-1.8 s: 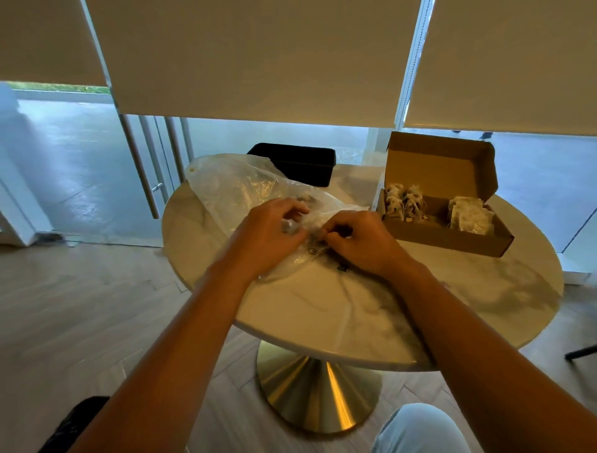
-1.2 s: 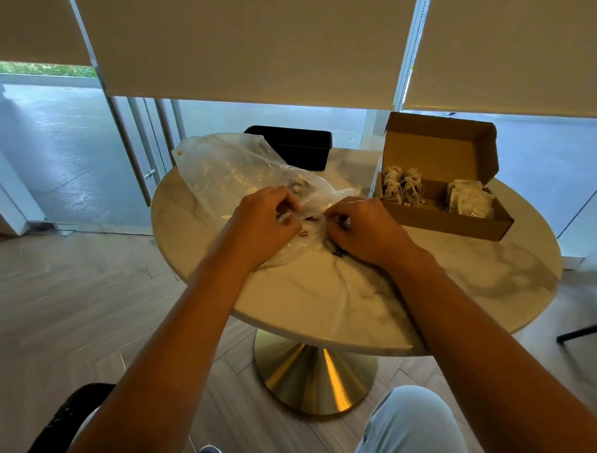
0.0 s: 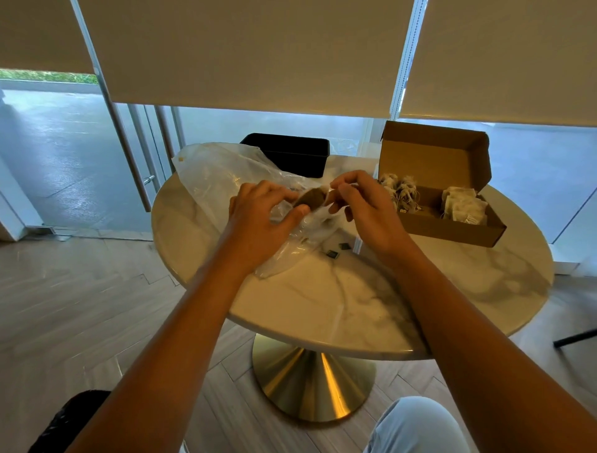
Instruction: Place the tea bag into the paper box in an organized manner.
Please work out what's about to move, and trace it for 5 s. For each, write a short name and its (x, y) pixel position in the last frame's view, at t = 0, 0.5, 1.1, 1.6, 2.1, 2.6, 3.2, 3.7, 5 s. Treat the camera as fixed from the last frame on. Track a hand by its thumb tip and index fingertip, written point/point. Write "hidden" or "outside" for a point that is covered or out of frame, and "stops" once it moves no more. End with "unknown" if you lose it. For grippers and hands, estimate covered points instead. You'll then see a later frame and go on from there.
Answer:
brown tea bag: (312, 199) (347, 155) (365, 158) (339, 182) (335, 182) (332, 180) (357, 179) (412, 199) hidden
left hand: (304, 209)/(299, 198) (347, 188)/(339, 175) (332, 206)/(338, 193) (326, 184)/(324, 170) (329, 186)/(322, 174) (329, 187)/(318, 178) (344, 181)/(336, 169) (388, 211)/(388, 205) (300, 221)/(304, 207)
right hand: (343, 184)/(332, 188) (357, 156)/(348, 156) (372, 158)/(366, 160) (344, 193)/(346, 183) (343, 195)/(341, 183) (341, 194)/(339, 184) (363, 185)/(361, 175) (420, 207)/(416, 207) (336, 220)/(328, 218)

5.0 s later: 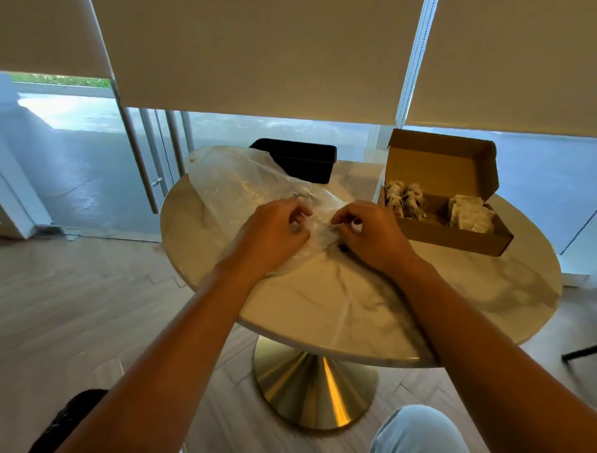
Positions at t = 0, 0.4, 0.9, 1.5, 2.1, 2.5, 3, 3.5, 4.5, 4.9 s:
white tea bag: hidden hidden (332, 219) (344, 206) (333, 190) (321, 176) (336, 193) (404, 187) (478, 215) (476, 220)
left hand: (307, 226)/(311, 212) (308, 191)/(306, 186) (306, 199)/(306, 195) (335, 198)/(332, 194) (327, 199)/(322, 177) (312, 183)/(305, 179) (332, 207)/(327, 198) (378, 184)/(375, 175) (442, 226)/(458, 221) (417, 221)/(428, 208)
right hand: (343, 226)/(334, 223) (336, 229)/(331, 206) (331, 223)/(328, 218) (340, 212)/(355, 189) (346, 200)/(347, 195) (349, 198)/(343, 200) (347, 200)/(349, 193) (404, 192)/(405, 185) (488, 228)/(478, 214) (467, 200)/(462, 184)

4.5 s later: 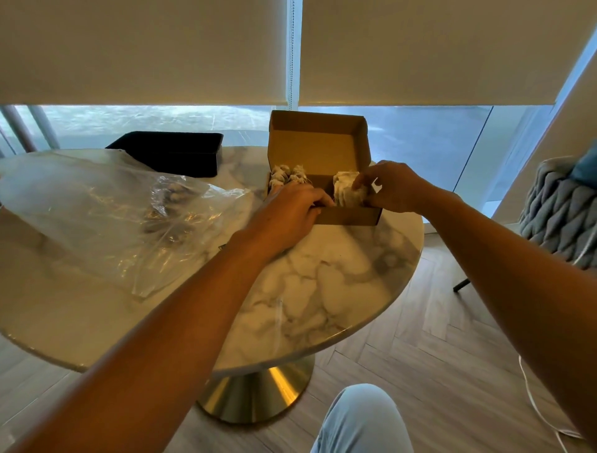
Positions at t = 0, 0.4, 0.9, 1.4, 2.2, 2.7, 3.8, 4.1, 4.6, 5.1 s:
clear plastic bag: (117, 213) (117, 213) (117, 213) (94, 197) (73, 207) (67, 206) stops
white tea bag: (353, 190) (344, 198) stops
brown tea bag: hidden hidden hidden hidden (197, 204) (194, 200) (216, 170) (194, 186) (208, 174) (215, 174)
brown tea bag: hidden hidden hidden hidden (188, 229) (195, 229) (192, 231) (194, 233) (191, 235) (203, 245)
left hand: (319, 206)/(333, 200) (293, 207)/(303, 191) (192, 229)/(186, 193) (151, 194)/(145, 187) (156, 182)/(167, 181) (188, 198)/(185, 193) (181, 206)/(177, 190) (171, 186)/(167, 170) (192, 207)/(192, 210) (180, 191)/(174, 181)
right hand: (364, 200)/(355, 188) (336, 178)/(332, 163) (235, 226)/(221, 218) (154, 240)/(157, 231) (203, 206)/(191, 195) (205, 204)/(199, 192) (225, 174)/(229, 168) (206, 193)/(211, 181) (213, 177)/(219, 168) (218, 181)/(228, 164)

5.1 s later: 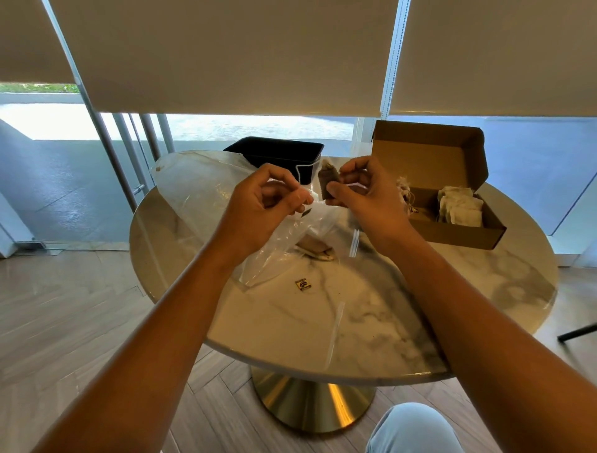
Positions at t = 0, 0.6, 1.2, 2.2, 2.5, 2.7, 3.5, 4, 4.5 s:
brown tea bag: (328, 180) (311, 198) (313, 186) (358, 154) (328, 174) (313, 186) (305, 189) (326, 179) (326, 180)
brown tea bag: (314, 248) (314, 248) (314, 248) (314, 248) (314, 248) (314, 248) (314, 248) (314, 248) (316, 231)
left hand: (304, 194)/(298, 185) (295, 196)/(300, 176) (305, 209)/(298, 162) (306, 217)/(314, 203) (299, 201)/(305, 183) (298, 196)/(299, 181) (297, 193)/(289, 180) (307, 218)/(307, 210) (324, 236)/(327, 222)
right hand: (331, 187)/(342, 172) (313, 204)/(313, 187) (322, 193)/(322, 179) (361, 166)/(365, 154) (334, 184)/(335, 171) (322, 194)/(321, 182) (314, 201)/(313, 190) (329, 191)/(332, 176) (330, 191)/(334, 177)

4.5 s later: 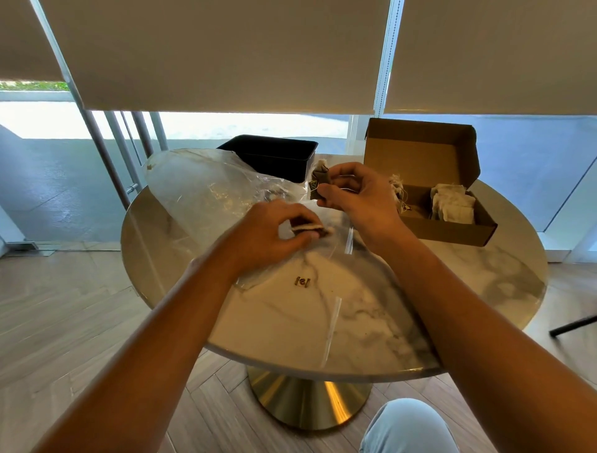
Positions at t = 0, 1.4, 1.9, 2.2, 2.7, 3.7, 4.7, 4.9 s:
brown tea bag: (319, 178) (318, 177) (320, 173) (317, 175) (309, 181) (319, 185) (397, 198) (393, 197)
brown tea bag: (309, 229) (308, 181) (310, 175) (309, 178) (301, 183) (311, 186) (393, 201) (391, 199)
left hand: (317, 234)/(320, 220) (301, 200)/(299, 189) (317, 220)/(319, 211) (299, 191)/(295, 180) (292, 188)/(291, 183) (304, 196)/(299, 183) (376, 212)/(378, 207) (375, 212)/(376, 207)
right hand: (323, 189)/(327, 175) (317, 186)/(319, 173) (320, 180)/(322, 168) (319, 186)/(323, 172) (311, 194)/(316, 180) (317, 192)/(317, 179) (400, 209)/(401, 204) (396, 207)/(400, 192)

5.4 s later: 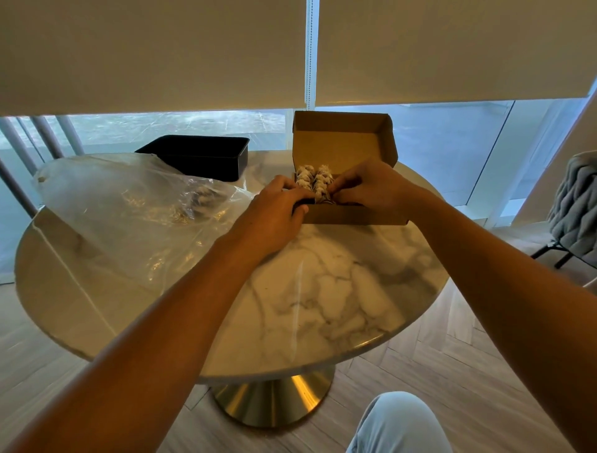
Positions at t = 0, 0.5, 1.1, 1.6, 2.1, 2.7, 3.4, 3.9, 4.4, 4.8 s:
clear plastic bag: (140, 209) (140, 209) (129, 203) (122, 201) (135, 217) (131, 218) (135, 214) stops
white tea bag: hidden hidden hidden hidden hidden (231, 217) (264, 229) (260, 198) (247, 215) (261, 200)
brown tea bag: hidden hidden hidden hidden (210, 212) (210, 226) (240, 240) (236, 239) (258, 282) (258, 282)
left hand: (307, 205)/(312, 190) (245, 230)/(237, 204) (199, 200)/(198, 194) (194, 189)/(186, 186) (181, 198)/(187, 185) (175, 209)/(186, 184) (234, 242)/(232, 229) (234, 228)/(236, 215) (236, 219)/(235, 215) (246, 209)/(245, 202)
right hand: (334, 194)/(326, 191) (268, 178)/(263, 167) (222, 229)/(213, 224) (180, 218)/(190, 215) (222, 226)/(214, 228) (233, 224)/(217, 222) (251, 235)/(258, 221) (264, 201)/(260, 191) (254, 214)/(251, 196) (265, 203)/(265, 191)

